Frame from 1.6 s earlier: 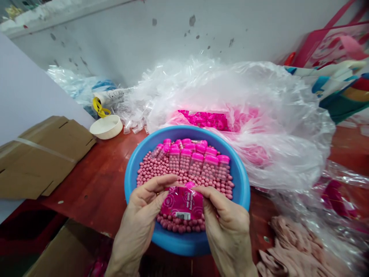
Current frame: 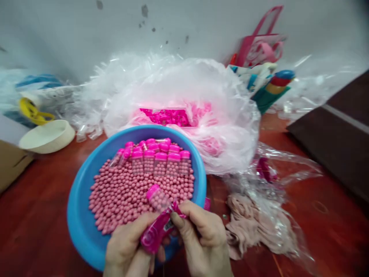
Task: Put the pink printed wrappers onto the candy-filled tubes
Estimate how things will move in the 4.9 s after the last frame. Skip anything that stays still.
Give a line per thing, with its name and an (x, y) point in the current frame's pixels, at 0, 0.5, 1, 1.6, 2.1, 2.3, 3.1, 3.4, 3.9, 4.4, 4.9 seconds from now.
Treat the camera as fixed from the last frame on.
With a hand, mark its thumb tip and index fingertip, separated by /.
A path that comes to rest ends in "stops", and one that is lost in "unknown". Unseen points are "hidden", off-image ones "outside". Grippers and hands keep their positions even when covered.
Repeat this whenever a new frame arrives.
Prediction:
pink printed wrapper: (160, 229) (217, 224) (242, 203) (306, 261) hidden hidden hidden hidden hidden hidden hidden
pink printed wrapper: (207, 203) (207, 203) (207, 203) (207, 203) (207, 203) (207, 203) (207, 203) (203, 206) (208, 206) (243, 212) (232, 219)
beige cloth: (257, 228) (257, 228) (257, 228) (252, 220) (260, 216) (255, 213) (265, 217) stops
right hand: (176, 213)/(171, 231) (230, 236)/(221, 215) (254, 211)/(239, 216) (315, 264)/outside (241, 218)/(241, 210) (239, 214)/(240, 205) (245, 225)/(239, 209) (203, 205)/(204, 203) (215, 212)/(210, 202) (245, 223)/(248, 211) (246, 228)/(243, 213)

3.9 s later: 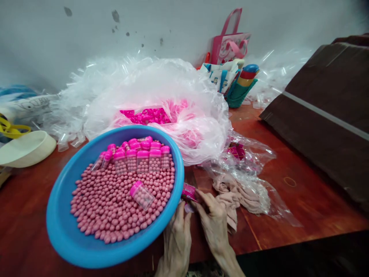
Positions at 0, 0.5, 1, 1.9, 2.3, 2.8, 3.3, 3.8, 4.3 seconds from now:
pink printed wrapper: (190, 195) (218, 194) (208, 201) (232, 197) (224, 199) (220, 205) (232, 205) (209, 204) (131, 201)
pink printed wrapper: hidden (188, 192) (188, 192) (201, 194) (194, 188) (190, 189) (190, 189) (190, 189) hidden
left hand: (185, 211)/(185, 199) (205, 216)/(210, 217) (210, 197)/(213, 199) (199, 190)/(200, 190) (193, 191)/(190, 179) (224, 198)/(227, 203) (238, 199)/(240, 207) (200, 200)/(214, 197) (129, 198)/(129, 192)
right hand: (197, 198)/(192, 191) (220, 203)/(224, 193) (222, 207)/(220, 196) (239, 197)/(236, 203) (232, 197)/(228, 206) (225, 208)/(222, 209) (235, 213)/(237, 223) (217, 218)/(213, 209) (155, 207)/(139, 201)

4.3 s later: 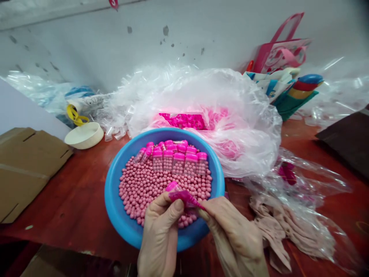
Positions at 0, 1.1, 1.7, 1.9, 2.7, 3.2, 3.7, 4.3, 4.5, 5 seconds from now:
clear candy tube with pink cap: (174, 189) (174, 189) (174, 189) (167, 200) (183, 189) (171, 201) (173, 200) (176, 207) stops
pink printed wrapper: (186, 199) (156, 200) (147, 191) (140, 188) (139, 189) (142, 190) (152, 186) (156, 185) (158, 179) (158, 184)
left hand: (183, 196)/(179, 190) (158, 192)/(157, 191) (140, 182)/(144, 183) (136, 181)/(144, 184) (135, 182)/(141, 185) (141, 183)/(144, 183) (153, 182)/(153, 183) (165, 190)/(159, 183) (162, 186)/(158, 183) (165, 188)/(157, 184)
right hand: (203, 211)/(194, 202) (172, 195)/(173, 206) (183, 196)/(161, 192) (181, 197)/(162, 194) (176, 192)/(176, 173) (164, 208)/(165, 183) (174, 208)/(176, 178) (174, 216)/(181, 186) (172, 217)/(179, 186) (171, 218)/(177, 186)

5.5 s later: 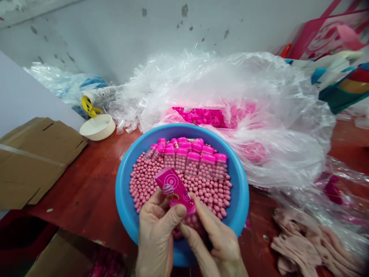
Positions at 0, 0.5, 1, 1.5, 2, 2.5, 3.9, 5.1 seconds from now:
clear candy tube with pink cap: (190, 216) (191, 215) (189, 211) (191, 207) (190, 207) (187, 208) (181, 207) (183, 206)
pink printed wrapper: (175, 190) (180, 185) (174, 183) (175, 180) (178, 178) (169, 180) (178, 178) (183, 177)
left hand: (187, 199)/(176, 186) (190, 201)/(183, 187) (185, 196)/(182, 196) (183, 198)/(185, 194) (179, 194)/(182, 194) (181, 188)/(188, 183) (184, 202)/(178, 190) (183, 197)/(185, 196)
right hand: (186, 227)/(195, 192) (186, 223)/(198, 188) (185, 219)/(196, 184) (194, 217)/(190, 200) (193, 215)/(188, 202) (187, 222)/(186, 202) (186, 199)/(177, 193) (187, 190)/(179, 198)

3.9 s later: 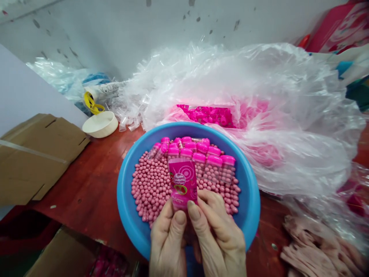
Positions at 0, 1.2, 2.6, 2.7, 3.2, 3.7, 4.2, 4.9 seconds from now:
clear candy tube with pink cap: (187, 215) (188, 214) (179, 214) (179, 214) (178, 217) (181, 214) (178, 214) (184, 215)
pink printed wrapper: (183, 183) (188, 181) (162, 190) (162, 190) (165, 192) (167, 192) (164, 193) (168, 191)
left hand: (190, 211)/(183, 195) (189, 205)/(190, 202) (157, 184)/(178, 185) (157, 184)/(178, 185) (161, 182)/(180, 187) (163, 181)/(176, 186) (160, 183)/(175, 186) (174, 180)/(179, 180)
right hand: (192, 207)/(182, 199) (194, 198)/(184, 205) (183, 226)/(174, 207) (183, 226)/(174, 204) (184, 232)/(187, 195) (181, 214)/(172, 192) (179, 224)/(177, 192) (184, 226)/(184, 197)

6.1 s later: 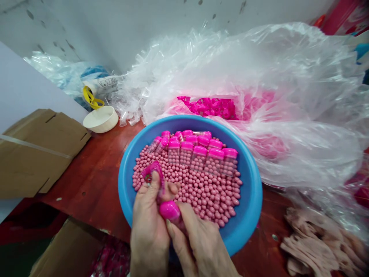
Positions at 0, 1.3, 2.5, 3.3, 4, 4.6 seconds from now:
clear candy tube with pink cap: (174, 215) hidden (204, 185) (185, 202) (179, 207) (189, 204)
pink printed wrapper: (154, 177) (169, 188) (161, 178) (158, 177) (156, 179) (162, 172)
left hand: (159, 169)/(161, 185) (162, 173)/(165, 173) (154, 170)/(154, 159) (158, 171)/(161, 176) (160, 172)/(164, 174) (173, 174)/(181, 170)
right hand: (178, 221)/(168, 204) (188, 182)/(190, 206) (205, 189)/(212, 195) (183, 209)/(186, 206) (180, 211)/(176, 208) (188, 210)/(193, 196)

